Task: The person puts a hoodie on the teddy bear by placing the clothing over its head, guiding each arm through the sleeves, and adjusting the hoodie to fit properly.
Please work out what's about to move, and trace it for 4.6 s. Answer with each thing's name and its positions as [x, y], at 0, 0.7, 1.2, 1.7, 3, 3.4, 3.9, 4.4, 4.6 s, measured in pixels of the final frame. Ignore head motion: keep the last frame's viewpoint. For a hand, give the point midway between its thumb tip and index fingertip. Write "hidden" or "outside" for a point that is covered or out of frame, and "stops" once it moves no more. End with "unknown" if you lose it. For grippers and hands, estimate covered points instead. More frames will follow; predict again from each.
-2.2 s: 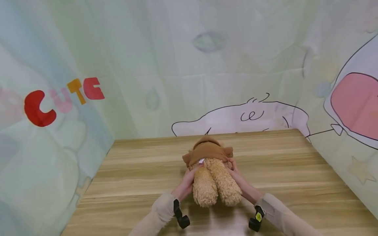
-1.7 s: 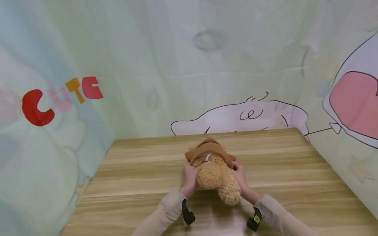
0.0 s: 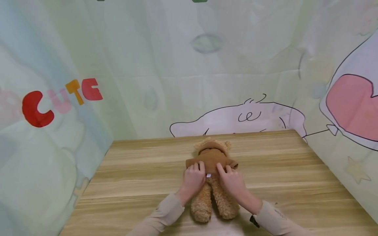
tan teddy bear: [213, 177] [214, 175] [214, 174] [216, 181] [211, 184] stops
small brown hoodie: [211, 161] [211, 163] [212, 162] [214, 171] [209, 174] stops
left hand: [195, 166] [187, 175] unknown
right hand: [213, 167] [221, 172] [222, 174] unknown

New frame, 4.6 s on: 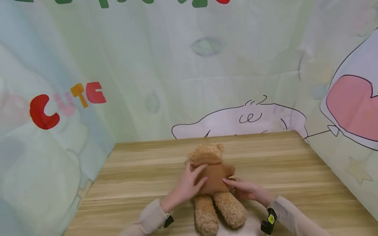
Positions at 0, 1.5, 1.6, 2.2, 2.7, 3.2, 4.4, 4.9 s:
tan teddy bear: [213, 186] [218, 172] [218, 171] [208, 171] [207, 171] [211, 172] [212, 174] [212, 176]
small brown hoodie: [211, 176] [218, 165] [216, 165] [209, 164] [207, 164] [209, 164] [211, 166] [211, 168]
left hand: [199, 169] [197, 162] [200, 163] [198, 166] [198, 165] [202, 163] [205, 167] [206, 172]

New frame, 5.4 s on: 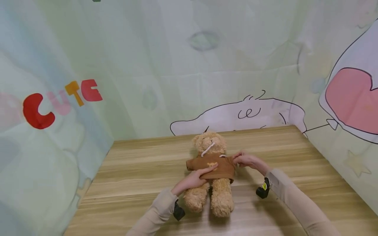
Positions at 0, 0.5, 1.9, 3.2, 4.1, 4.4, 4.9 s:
tan teddy bear: [211, 173] [209, 171] [213, 172] [215, 172] stops
left hand: [205, 171] [202, 170] [184, 163] unknown
right hand: [227, 162] [224, 159] [222, 159] [214, 162] stops

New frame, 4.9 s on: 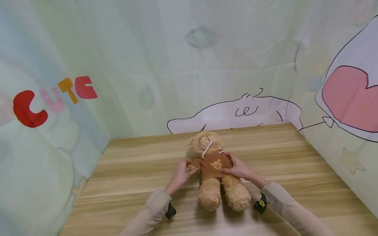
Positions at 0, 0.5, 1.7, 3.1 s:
tan teddy bear: [216, 170] [215, 170] [210, 172] [210, 161]
small brown hoodie: [213, 165] [212, 165] [211, 164] [208, 154]
left hand: [189, 166] [180, 163] [186, 162] [196, 163]
right hand: [213, 161] [214, 162] [221, 158] [214, 148]

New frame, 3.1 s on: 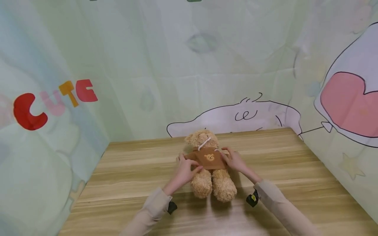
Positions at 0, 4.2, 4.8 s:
tan teddy bear: [210, 165] [203, 158] [207, 164]
small brown hoodie: [208, 158] [203, 151] [206, 158]
right hand: [214, 152] [207, 157] [208, 166]

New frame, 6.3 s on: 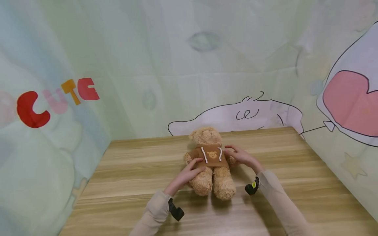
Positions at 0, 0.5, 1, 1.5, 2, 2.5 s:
left hand: [197, 162] [184, 152] [183, 154] [184, 150] [183, 152] [177, 153]
right hand: [217, 148] [218, 151] [221, 147] [224, 144] [225, 151] [220, 154]

